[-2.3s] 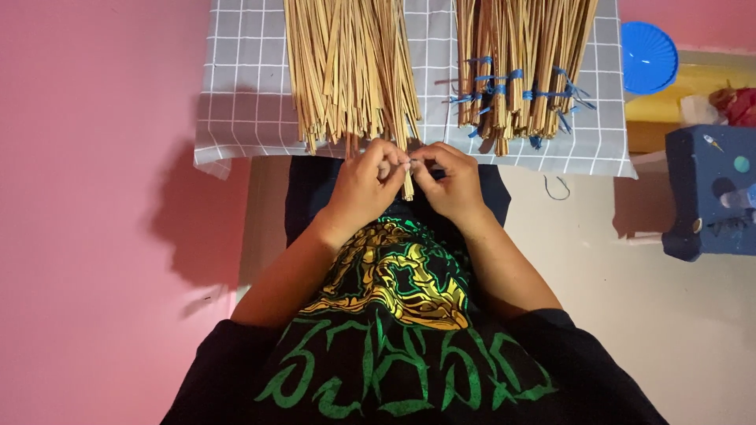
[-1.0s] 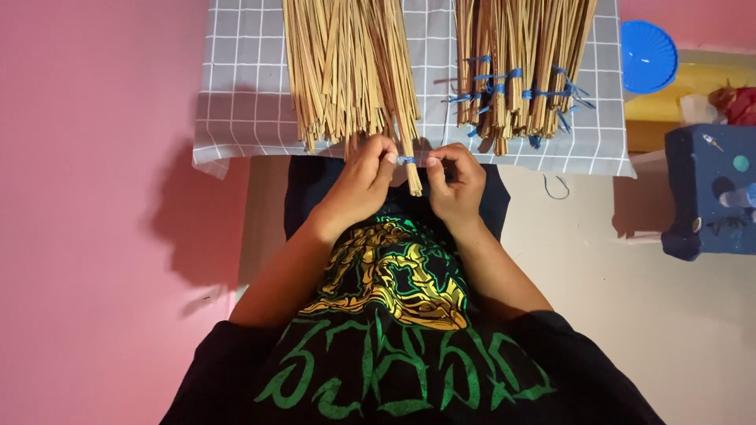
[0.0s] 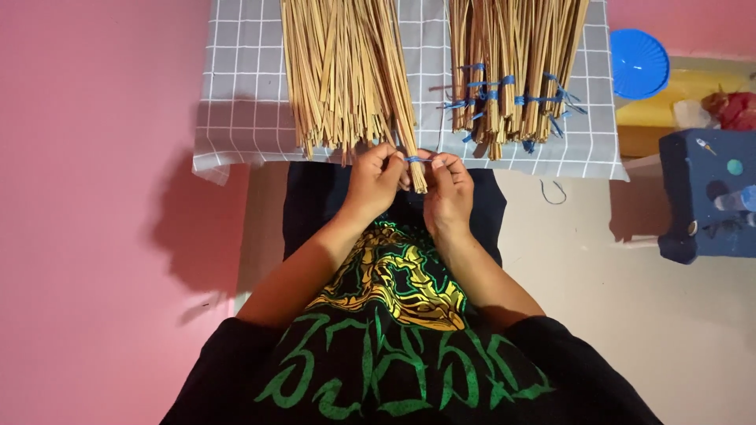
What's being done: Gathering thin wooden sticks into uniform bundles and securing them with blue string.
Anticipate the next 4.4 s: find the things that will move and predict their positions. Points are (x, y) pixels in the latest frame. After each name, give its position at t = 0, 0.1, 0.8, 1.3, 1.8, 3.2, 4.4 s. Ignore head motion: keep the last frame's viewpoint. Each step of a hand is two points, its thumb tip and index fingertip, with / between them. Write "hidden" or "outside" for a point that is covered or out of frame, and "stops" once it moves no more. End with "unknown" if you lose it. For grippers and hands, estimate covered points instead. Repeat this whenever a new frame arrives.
stick bundle tied with blue string: (400, 94) (397, 89) (545, 2) (543, 5) (507, 21) hidden hidden
bunch of thin wooden sticks: hidden hidden hidden hidden hidden (376, 86) (477, 4)
left hand: (398, 156)/(405, 169) (398, 152)/(407, 165) (354, 186)/(356, 200) (334, 155)/(334, 160) (305, 73)/(305, 75) (357, 130)/(364, 117) (306, 83)/(308, 82)
right hand: (437, 159)/(436, 163) (434, 157)/(434, 160) (528, 116)/(554, 92) (527, 94)/(531, 75) (507, 149)/(505, 139) (371, 171)/(358, 170) (416, 98)/(413, 82)

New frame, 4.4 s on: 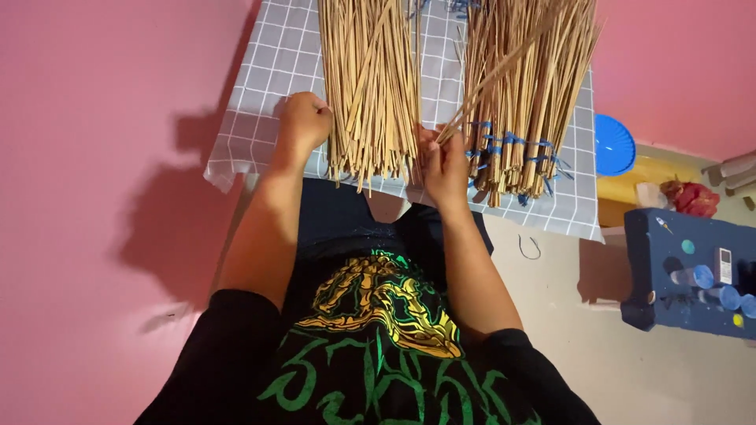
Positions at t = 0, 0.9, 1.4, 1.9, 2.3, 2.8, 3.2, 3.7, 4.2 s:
bunch of thin wooden sticks: (496, 73) (471, 60) (474, 131) (452, 75) (489, 74) (546, 71) (482, 69) (486, 69) (597, 82)
left hand: (329, 111)/(330, 111) (309, 97)/(318, 98) (402, 175)/(405, 164) (333, 122)/(330, 121) (296, 108)/(294, 116) (369, 151)/(374, 142) (335, 131)/(329, 128) (321, 126)/(319, 126) (335, 127)/(336, 130)
right hand: (432, 141)/(432, 127) (449, 144)/(439, 136) (454, 140)/(430, 148) (430, 143)/(428, 154) (442, 136)/(434, 147) (465, 118)/(445, 115) (436, 130)/(427, 146) (432, 136)/(427, 140) (504, 110)/(472, 109)

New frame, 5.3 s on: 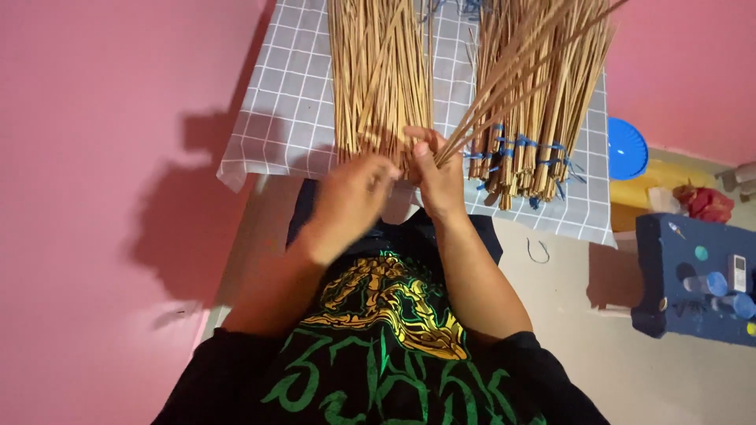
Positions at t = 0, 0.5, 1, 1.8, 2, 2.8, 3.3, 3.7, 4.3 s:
bunch of thin wooden sticks: (510, 78) (537, 57) (530, 74) (586, 124) (565, 70) (498, 72) (581, 94) (516, 67) (515, 76)
left hand: (389, 176)/(394, 171) (335, 131)/(325, 139) (337, 120)/(327, 120) (378, 147)/(381, 142) (329, 128)/(320, 133) (304, 121)/(302, 123) (374, 153)/(378, 147) (343, 151)/(337, 150) (330, 141)/(329, 140)
right hand: (418, 141)/(408, 134) (458, 121)/(441, 128) (455, 127)/(438, 137) (486, 112)/(455, 122) (479, 115)/(461, 116) (422, 145)/(415, 139) (476, 113)/(461, 112) (447, 124)/(443, 147) (447, 127)/(438, 137)

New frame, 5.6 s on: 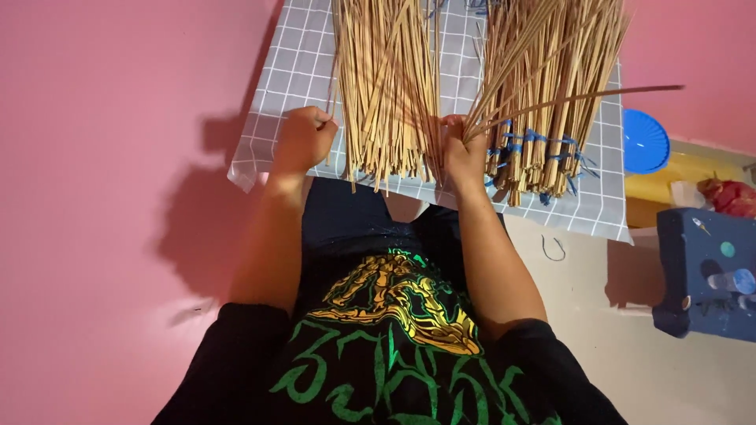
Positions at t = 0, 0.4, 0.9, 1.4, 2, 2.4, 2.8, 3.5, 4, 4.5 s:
bunch of thin wooden sticks: (514, 65) (536, 67) (572, 62) (501, 66) (505, 70) (507, 69) (527, 74) (471, 86) (367, 77) (328, 103)
left hand: (335, 126)/(331, 123) (319, 106)/(319, 102) (350, 128)/(339, 137) (342, 148)/(337, 144) (346, 127)/(337, 126) (328, 111)/(322, 123) (395, 155)/(399, 147) (453, 151)/(419, 80) (411, 91)/(415, 119) (354, 87)/(373, 124)
right hand: (452, 118)/(438, 121) (456, 123)/(444, 125) (484, 98)/(460, 103) (444, 123)/(433, 137) (447, 123)/(437, 138) (447, 124)/(438, 137) (431, 134)/(426, 126) (444, 143)/(435, 134) (400, 193)/(404, 167) (488, 193)/(513, 140)

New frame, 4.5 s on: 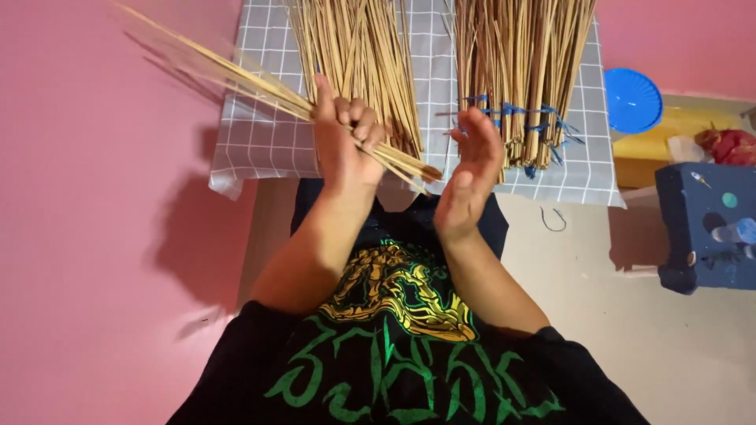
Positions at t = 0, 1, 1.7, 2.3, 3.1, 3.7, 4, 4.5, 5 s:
bunch of thin wooden sticks: (289, 103) (265, 101) (271, 92) (272, 111) (243, 164) (256, 123) (280, 94) (246, 99) (268, 98)
left hand: (315, 83)/(340, 119) (343, 117)/(360, 148) (357, 113)/(366, 149) (361, 119)/(372, 167) (346, 153)/(374, 186) (322, 127)/(351, 163) (336, 113)/(360, 153) (336, 120)/(363, 159) (372, 148)/(377, 188)
right hand: (462, 178)/(483, 119) (396, 185)/(395, 164) (400, 178)/(395, 163) (433, 201)/(468, 151) (406, 205)/(419, 156) (396, 188)/(397, 170) (499, 203)/(518, 129) (387, 174)/(403, 129) (381, 210)/(386, 221)

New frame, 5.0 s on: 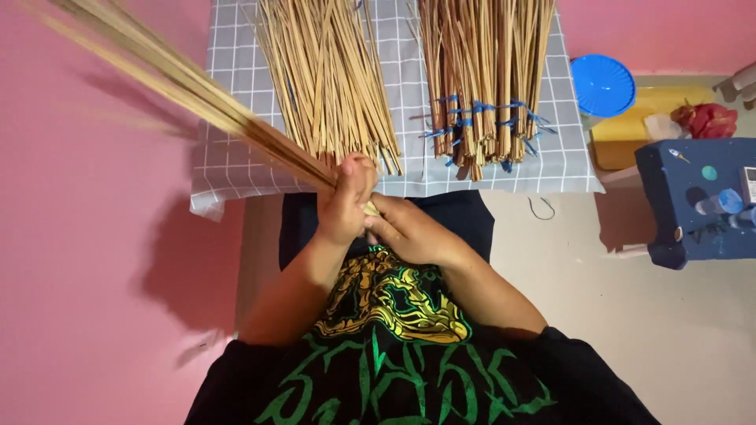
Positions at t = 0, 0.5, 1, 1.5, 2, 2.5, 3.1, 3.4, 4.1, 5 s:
bunch of thin wooden sticks: (236, 120) (266, 113) (264, 188) (256, 160) (249, 145) (246, 145) (276, 157) (290, 213) (314, 225) (306, 254)
piece of blue string: hidden hidden hidden hidden outside outside (376, 106) (387, 177) (447, 243) (413, 232)
left hand: (346, 160)/(356, 199) (391, 214)/(382, 198) (355, 170)/(346, 176) (311, 120)/(317, 135) (303, 110)/(302, 135) (310, 105)/(299, 128) (354, 113)/(362, 76) (365, 171)/(399, 99) (423, 246)/(430, 236) (408, 244)/(407, 234)
right hand: (362, 220)/(369, 230) (378, 196)/(378, 200) (377, 158)/(375, 163) outside outside outside (387, 103)/(376, 98) (394, 164)/(388, 172) (466, 194)/(465, 211) (429, 216)/(413, 220)

